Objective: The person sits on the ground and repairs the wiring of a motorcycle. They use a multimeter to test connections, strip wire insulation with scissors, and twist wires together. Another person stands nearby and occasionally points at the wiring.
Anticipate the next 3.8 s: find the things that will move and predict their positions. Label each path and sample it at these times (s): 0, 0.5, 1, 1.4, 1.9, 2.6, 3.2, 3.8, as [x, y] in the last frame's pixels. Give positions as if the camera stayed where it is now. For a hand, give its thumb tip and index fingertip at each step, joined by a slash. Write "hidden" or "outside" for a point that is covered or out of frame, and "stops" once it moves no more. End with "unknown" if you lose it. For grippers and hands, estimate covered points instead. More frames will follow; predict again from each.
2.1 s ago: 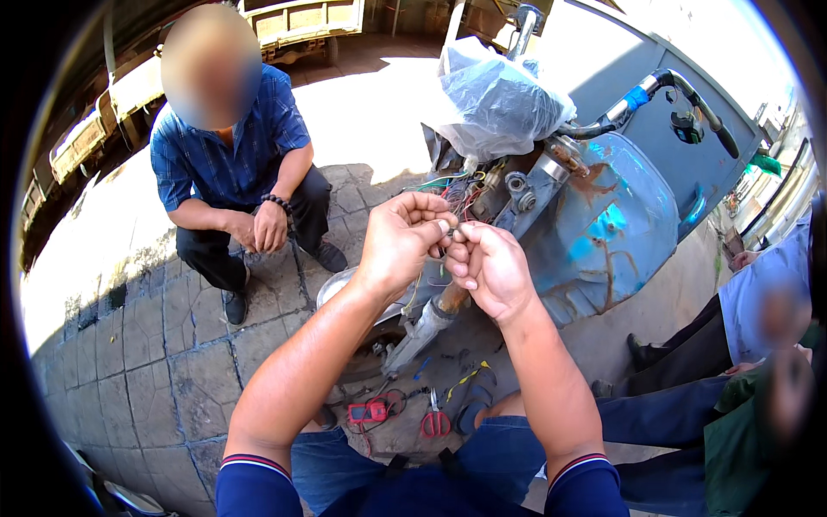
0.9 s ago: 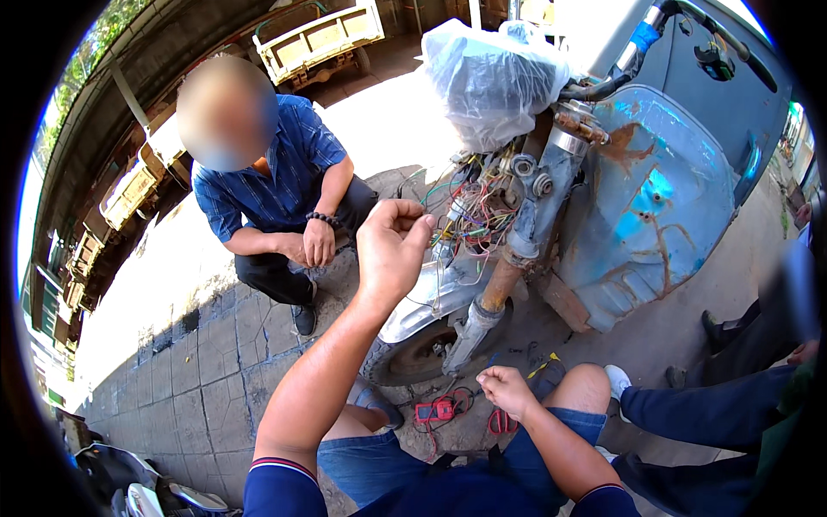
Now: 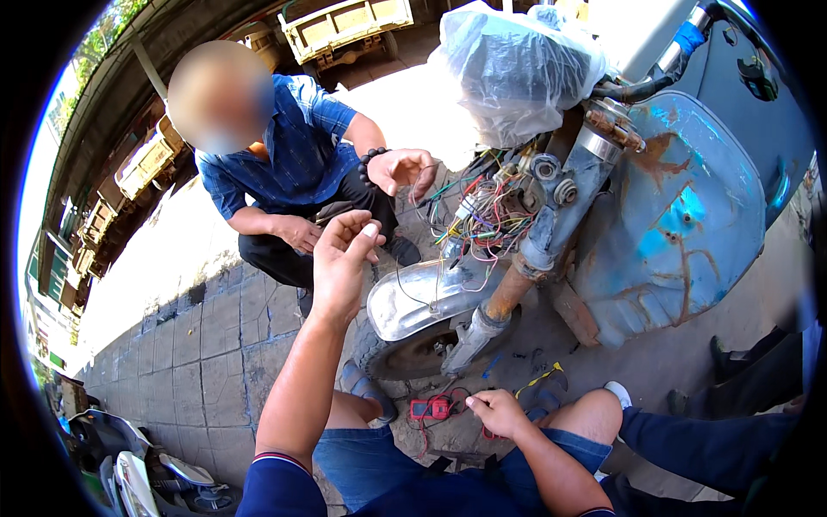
bundle of colored wires with white connector: [465, 217] [465, 217] [456, 201] [453, 204] [451, 200] [455, 201] [454, 207] [460, 202]
left hand: [373, 226]/[371, 215] [421, 202]/[432, 201] [412, 218]/[420, 207] [410, 231]/[411, 216] [423, 231]/[418, 210] [433, 229]/[421, 192] [438, 232]/[431, 196] [441, 236]/[432, 209]
right hand: [469, 400]/[474, 409] [477, 414]/[485, 412] [472, 427]/[477, 423] [445, 419]/[444, 414] [442, 210]/[446, 218] [444, 208]/[450, 212] [454, 196]/[456, 214] [440, 220]/[443, 225]

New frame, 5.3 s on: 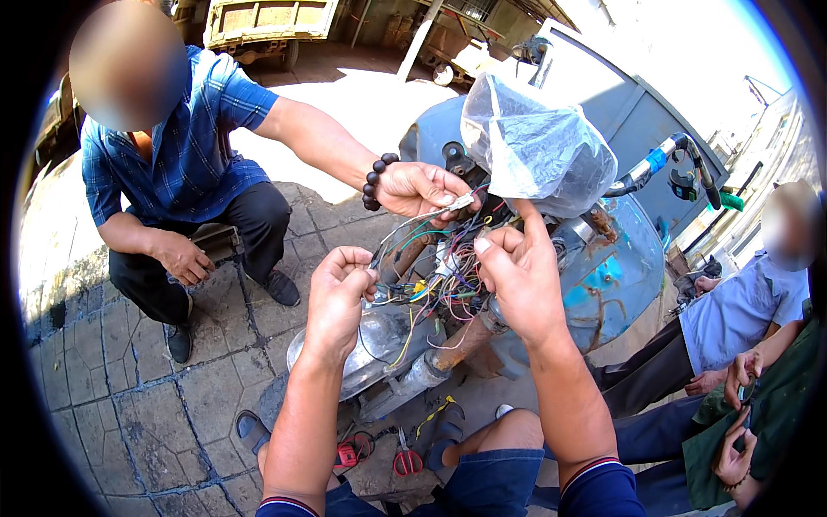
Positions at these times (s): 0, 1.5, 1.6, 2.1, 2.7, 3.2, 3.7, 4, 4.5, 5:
red-handled scissors: [406, 456] [406, 456] [406, 456] [406, 456] [406, 456] [406, 456] [406, 456] [408, 448] [451, 436] [512, 369]
bundle of colored wires with white connector: hidden [420, 263] [422, 272] [428, 267] [410, 262] [417, 265] [417, 264] [436, 254] [432, 261] [432, 263]
right hand: [483, 241]/[509, 196] [625, 93]/[628, 98] unknown

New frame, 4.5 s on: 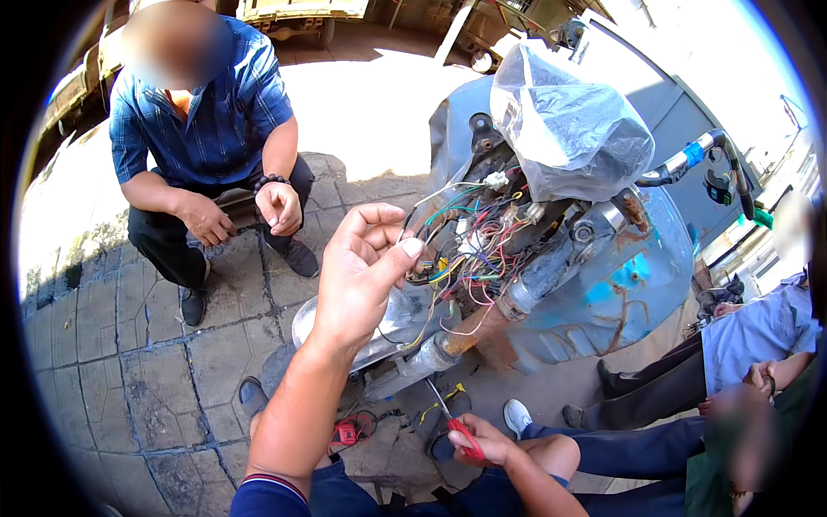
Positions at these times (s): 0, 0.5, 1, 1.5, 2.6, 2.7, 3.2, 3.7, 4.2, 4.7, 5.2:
red-handled scissors: [455, 424] [531, 345] [525, 269] [520, 238] [522, 260] [522, 260] [519, 242] [519, 243] [530, 246] [541, 247] [551, 238]
left hand: [417, 243]/[402, 216] [420, 240]/[412, 223] [407, 233]/[404, 223] [407, 231]/[404, 222] [405, 230]/[402, 223] [405, 231]/[402, 223] [403, 230]/[399, 220] [401, 229]/[401, 219] [413, 183]/[417, 200] [456, 174]/[444, 186] [423, 195]/[417, 189]
right hand: [450, 433]/[450, 430] [583, 340]/[537, 359] [544, 236]/[536, 287] [530, 214]/[529, 264] [539, 240]/[531, 282] [540, 239]/[531, 281] [530, 215]/[525, 262] [515, 228]/[525, 270] [522, 241]/[511, 275] [537, 282]/[514, 303] [537, 293]/[513, 307]

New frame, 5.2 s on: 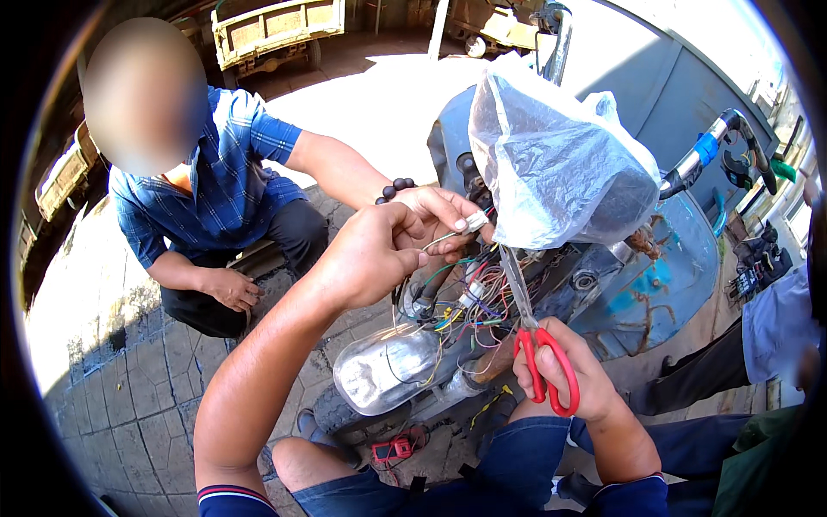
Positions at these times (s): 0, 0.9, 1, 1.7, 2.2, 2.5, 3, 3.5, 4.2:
red-handled scissors: [531, 331] [519, 319] [522, 317] [522, 316] [518, 316] [520, 317] [521, 313] [514, 316] [514, 321]
left hand: [421, 255]/[414, 248] [434, 264]/[439, 247] [433, 267]/[439, 245] [414, 276]/[415, 257] [393, 294]/[413, 270] [405, 324]/[421, 312] [398, 294]/[397, 267] [399, 288]/[396, 274] [394, 290]/[393, 267]
right hand: [540, 347]/[523, 352] [523, 336]/[515, 338] [525, 336]/[515, 338] [527, 337]/[520, 342] [519, 335]/[516, 339] [523, 333]/[512, 337] [525, 331]/[517, 336] [505, 335]/[511, 334] [498, 340]/[512, 332]

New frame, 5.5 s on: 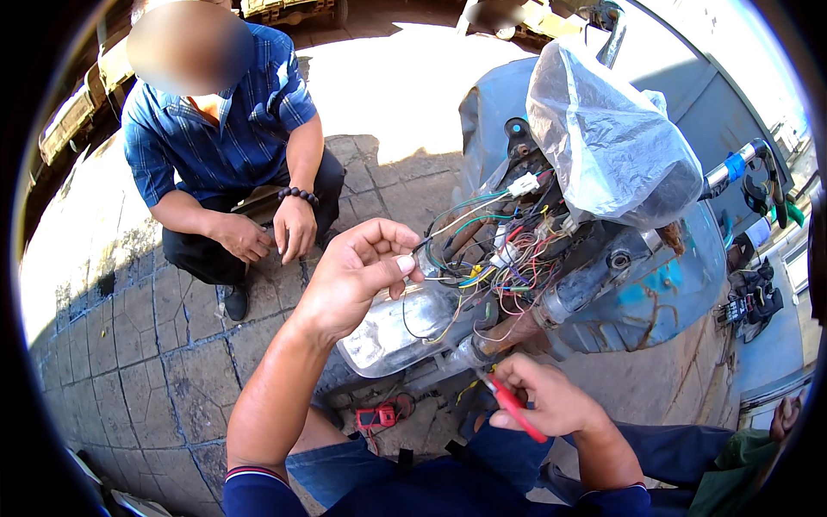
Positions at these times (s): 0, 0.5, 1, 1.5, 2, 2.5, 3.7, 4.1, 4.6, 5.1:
red-handled scissors: [507, 398] [422, 436] [418, 439] [425, 446] [424, 444] [485, 438] [487, 436] [499, 432] [474, 372] [466, 362]
bundle of colored wires with white connector: [478, 239] [485, 253] [504, 264] [500, 255] [482, 259] [486, 258] [470, 241] [478, 253] stops
left hand: [411, 260]/[414, 241] [411, 264]/[413, 249] [424, 268]/[425, 254] [429, 271]/[424, 263] [419, 272]/[416, 267] [423, 276]/[420, 274] [427, 269]/[418, 263] [428, 253]/[419, 242] [430, 269]/[419, 259] [431, 278]/[421, 266]
right hand: [491, 424]/[502, 383] [427, 443]/[440, 428] [424, 449]/[433, 434] [427, 453]/[438, 437] [417, 456]/[434, 435] [508, 460]/[476, 440] [494, 466]/[485, 434] [510, 459]/[493, 429] [480, 381]/[468, 381] [463, 372]/[459, 375]

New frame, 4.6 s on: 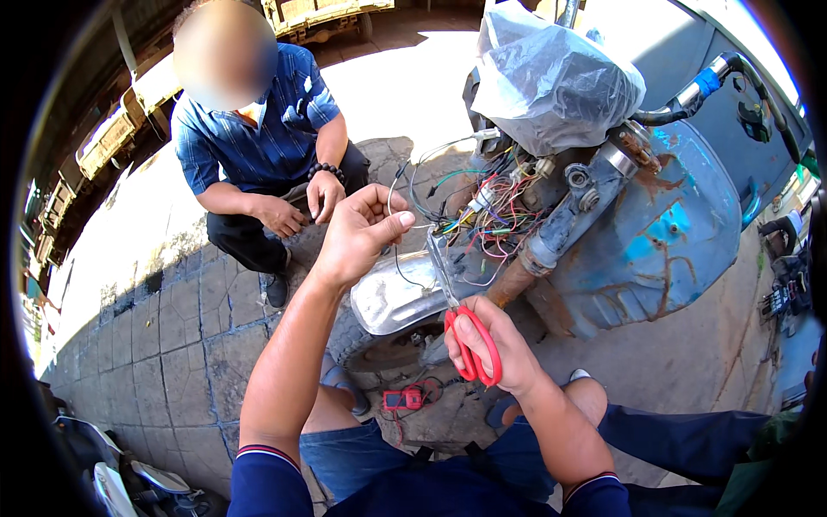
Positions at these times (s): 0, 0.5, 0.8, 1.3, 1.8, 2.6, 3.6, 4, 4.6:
red-handled scissors: [459, 314] [449, 302] [461, 351] [442, 419] [452, 425] stops
bundle of colored wires with white connector: [459, 200] [461, 202] [457, 198] [472, 203] [482, 207] [474, 205] [489, 203] [492, 213] [497, 211]
left hand: [413, 215]/[405, 209] [414, 222]/[406, 214] [386, 198]/[378, 194] [426, 233]/[424, 225] [443, 239]/[436, 246] [408, 290]/[403, 285] [478, 229]/[483, 212] [467, 266]/[475, 223] [468, 222]/[470, 218]
right hand: [459, 317]/[453, 323] [441, 306]/[444, 316] [448, 366]/[457, 357] [447, 436]/[458, 420] [456, 254]/[456, 236] [467, 237]/[468, 231] [479, 246]/[492, 223] [503, 230]/[503, 224] [507, 238]/[505, 235]

